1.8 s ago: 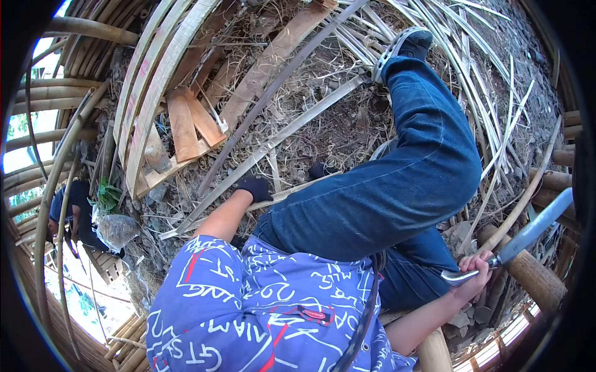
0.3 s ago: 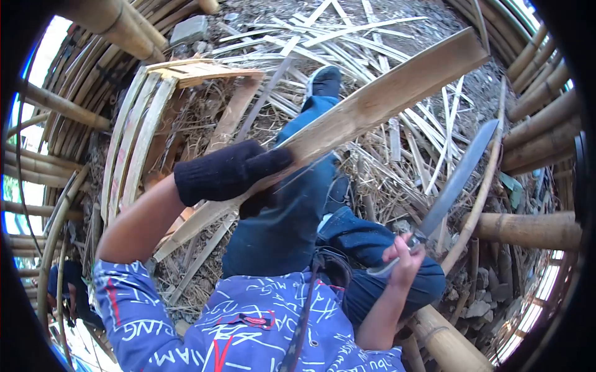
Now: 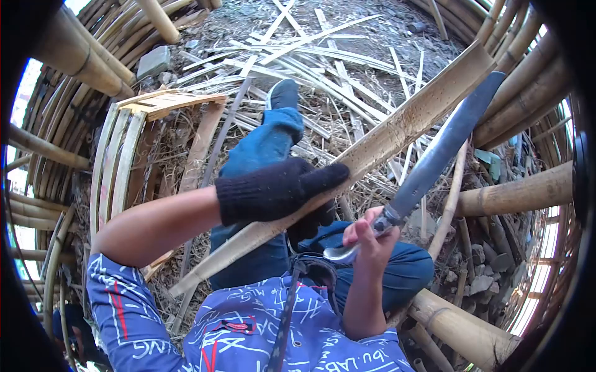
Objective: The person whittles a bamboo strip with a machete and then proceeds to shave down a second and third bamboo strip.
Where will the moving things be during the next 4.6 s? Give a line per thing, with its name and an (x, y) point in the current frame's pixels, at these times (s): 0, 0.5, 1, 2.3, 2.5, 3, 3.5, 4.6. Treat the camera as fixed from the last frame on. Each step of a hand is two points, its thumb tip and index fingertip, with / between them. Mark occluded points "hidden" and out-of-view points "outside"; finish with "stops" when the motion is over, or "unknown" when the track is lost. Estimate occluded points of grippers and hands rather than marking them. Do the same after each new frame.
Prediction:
machete with steel blade: (426, 172) (425, 183) (406, 185) (418, 177) (435, 168) (446, 179) (330, 165) (314, 175)
long split bamboo strip: (340, 172) (354, 185) (341, 197) (326, 220) (324, 220) (321, 166) (371, 162) (368, 160)
left hand: (346, 169)/(320, 217) (356, 184)/(344, 208) (349, 205)/(353, 202) (210, 303)/(204, 296) (205, 301)/(203, 302) (279, 237)/(266, 224) (336, 217)/(321, 208) (325, 213)/(314, 200)
right hand: (355, 218)/(368, 218) (357, 211)/(374, 211) (349, 204)/(363, 203) (376, 183)/(382, 179) (394, 170)/(400, 171) (403, 198)/(408, 197) (347, 234)/(357, 235) (364, 210)/(371, 211)

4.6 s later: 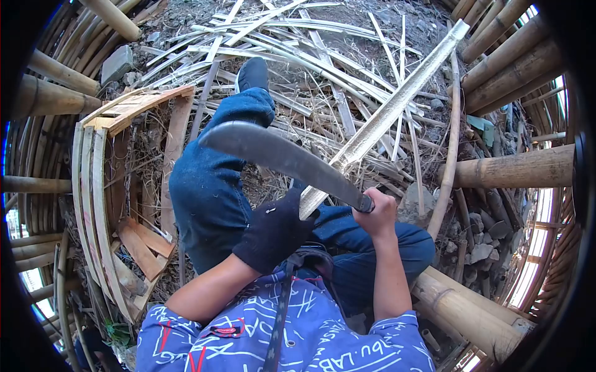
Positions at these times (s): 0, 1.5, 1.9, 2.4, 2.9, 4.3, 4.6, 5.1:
machete with steel blade: (298, 165) (409, 114) (273, 150) (276, 197) (362, 195) (265, 181) (349, 109) (271, 165)
long split bamboo strip: (359, 146) (333, 142) (335, 152) (336, 158) (332, 150) (321, 151) (318, 154) (326, 156)
left hand: (315, 213)/(301, 199) (295, 223)/(281, 211) (291, 238)/(285, 234) (290, 245)/(285, 241) (284, 236)/(281, 242) (286, 232)/(279, 247) (282, 237)/(274, 251) (288, 234)/(283, 248)
right hand: (357, 198)/(365, 198) (390, 176)/(395, 181) (329, 213)/(340, 211) (348, 196)/(355, 193) (351, 194)/(362, 197) (340, 187)/(349, 184) (373, 165)/(376, 165) (345, 183)/(352, 182)

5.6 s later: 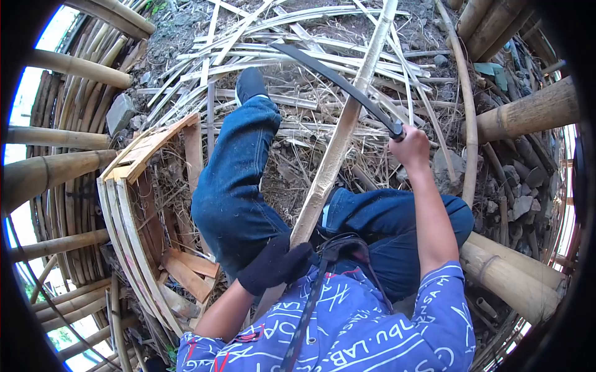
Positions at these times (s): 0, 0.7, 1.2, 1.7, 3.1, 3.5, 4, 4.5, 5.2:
machete with steel blade: (349, 88) (378, 67) (354, 90) (277, 164) (257, 174) (271, 191) (292, 138) (314, 114) (269, 210)
long split bamboo strip: (334, 153) (344, 146) (333, 149) (326, 141) (321, 145) (316, 155) (322, 155) (323, 160) (316, 162)
left hand: (309, 242)/(308, 251) (305, 245)/(302, 256) (306, 245)/(303, 251) (298, 230)/(299, 252) (284, 244)/(286, 253) (299, 237)/(290, 239) (298, 238)/(292, 245) (289, 258)/(288, 263) (298, 266)/(297, 254)
right hand: (396, 129)/(400, 132) (413, 113)/(414, 118) (393, 128)/(397, 129) (355, 172)/(362, 170) (339, 185)/(346, 181) (342, 184)/(352, 180) (364, 162)/(372, 161) (380, 138)/(386, 138) (344, 201)/(353, 195)

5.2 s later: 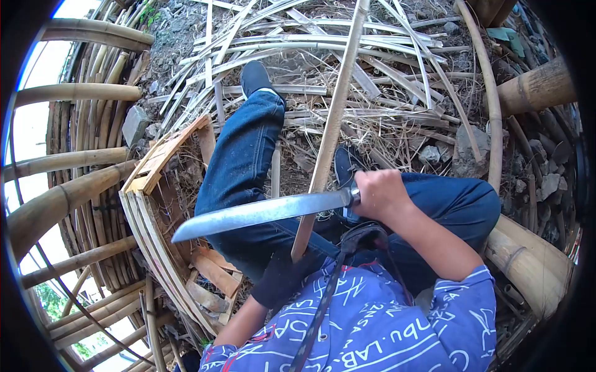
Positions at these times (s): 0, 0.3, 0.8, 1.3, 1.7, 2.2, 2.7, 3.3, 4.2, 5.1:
machete with steel blade: (279, 208) (285, 209) (292, 198) (358, 65) (278, 195) (349, 86) (294, 189) (307, 146) (336, 106) (344, 102)
long split bamboo strip: (326, 153) (330, 155) (324, 157) (342, 161) (328, 159) (341, 154) (330, 159) (320, 174) (333, 160) (336, 163)
left hand: (313, 263)/(312, 251) (318, 255)/(309, 261) (316, 253)/(309, 258) (320, 258)/(310, 263) (318, 253)/(309, 257) (317, 254)/(312, 262) (313, 249)/(315, 255) (307, 251)/(308, 258) (311, 259)/(309, 256) (312, 255)/(309, 259)
right hand: (358, 193)/(366, 186) (356, 181)/(365, 173) (361, 171)/(369, 163) (408, 112)/(414, 117) (355, 180)/(363, 176) (406, 124)/(413, 128) (371, 173)/(377, 167) (379, 144)/(385, 140) (402, 127)/(408, 124) (407, 124)/(414, 121)

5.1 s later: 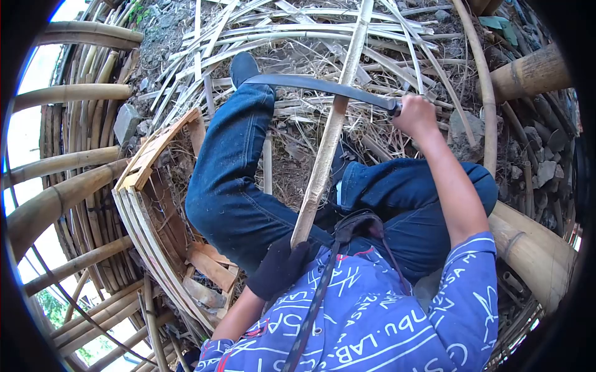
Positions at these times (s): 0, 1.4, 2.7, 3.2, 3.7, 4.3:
machete with steel blade: (333, 88) (296, 139) (349, 70) (306, 109) (311, 125) (268, 173)
long split bamboo strip: (327, 149) (300, 162) (328, 156) (307, 157) (313, 157) (318, 155)
left hand: (306, 244)/(303, 248) (292, 259)/(291, 260) (297, 262)/(300, 258) (295, 250)/(296, 255) (304, 260)/(299, 254) (309, 257)/(305, 252)
right hand: (399, 109)/(405, 106) (375, 133)/(382, 130) (396, 119)/(404, 120) (374, 150)/(381, 147) (340, 201)/(348, 200) (343, 201)/(352, 201)

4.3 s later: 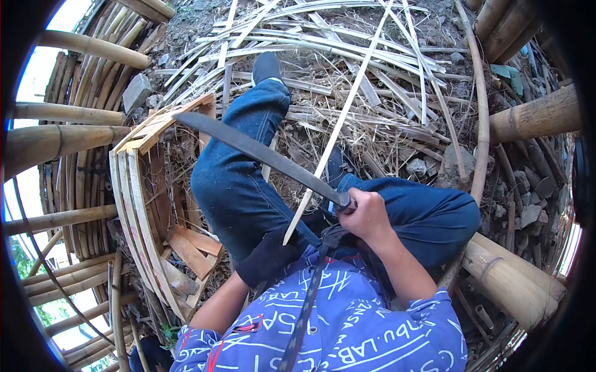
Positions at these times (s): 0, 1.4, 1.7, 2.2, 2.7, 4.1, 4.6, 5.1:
machete with steel blade: (277, 163) (325, 112) (354, 81) (310, 126) (281, 195) (276, 182) (295, 151) (286, 146)
long split bamboo strip: (326, 156) (328, 165) (333, 164) (336, 158) (326, 162) (332, 165) (331, 175) (322, 173)
left hand: (300, 250)/(297, 245) (298, 259)/(292, 255) (289, 273)/(284, 267) (293, 253)/(292, 250) (304, 251)/(291, 252) (305, 234)/(301, 245) (312, 240)/(306, 242) (306, 239)/(301, 241)
right hand: (341, 202)/(349, 203) (385, 148)/(389, 146) (398, 122)/(402, 124) (365, 167)/(370, 169) (351, 201)/(356, 200) (362, 197)/(369, 193) (379, 163)/(386, 159) (368, 164)/(374, 161)

